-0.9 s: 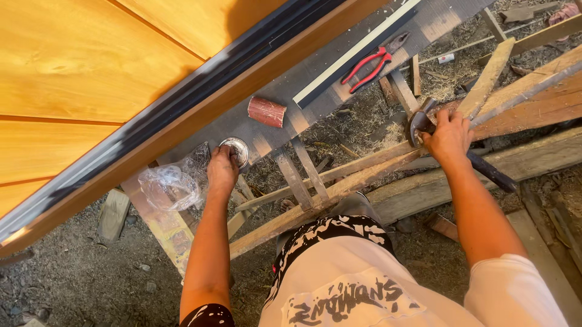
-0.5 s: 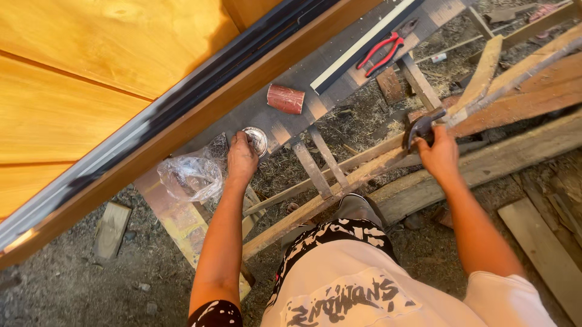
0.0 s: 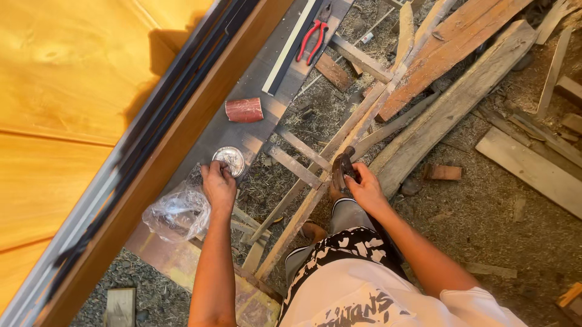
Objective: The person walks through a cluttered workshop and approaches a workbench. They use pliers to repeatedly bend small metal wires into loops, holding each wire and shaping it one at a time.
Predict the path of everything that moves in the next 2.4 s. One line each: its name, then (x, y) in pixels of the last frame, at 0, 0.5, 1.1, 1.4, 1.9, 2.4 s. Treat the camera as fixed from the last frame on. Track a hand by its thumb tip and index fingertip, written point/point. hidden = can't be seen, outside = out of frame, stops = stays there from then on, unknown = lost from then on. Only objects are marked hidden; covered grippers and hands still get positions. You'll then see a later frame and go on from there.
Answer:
claw hammer with dark handle: (358, 195) (361, 144) (343, 126) (335, 106) stops
small metal nail: hidden (236, 162) (242, 173) (187, 176) (153, 180) (162, 160)
left hand: (226, 171)/(225, 168) (241, 160)/(239, 158) (239, 175)/(244, 170) (189, 178)/(186, 168) (156, 179)/(157, 168) (166, 157)/(168, 148)
right hand: (345, 175)/(346, 171) (341, 156)/(344, 144) (301, 166)/(297, 153) (270, 111)/(278, 97) (226, 38)/(247, 14) (226, 39)/(248, 6)

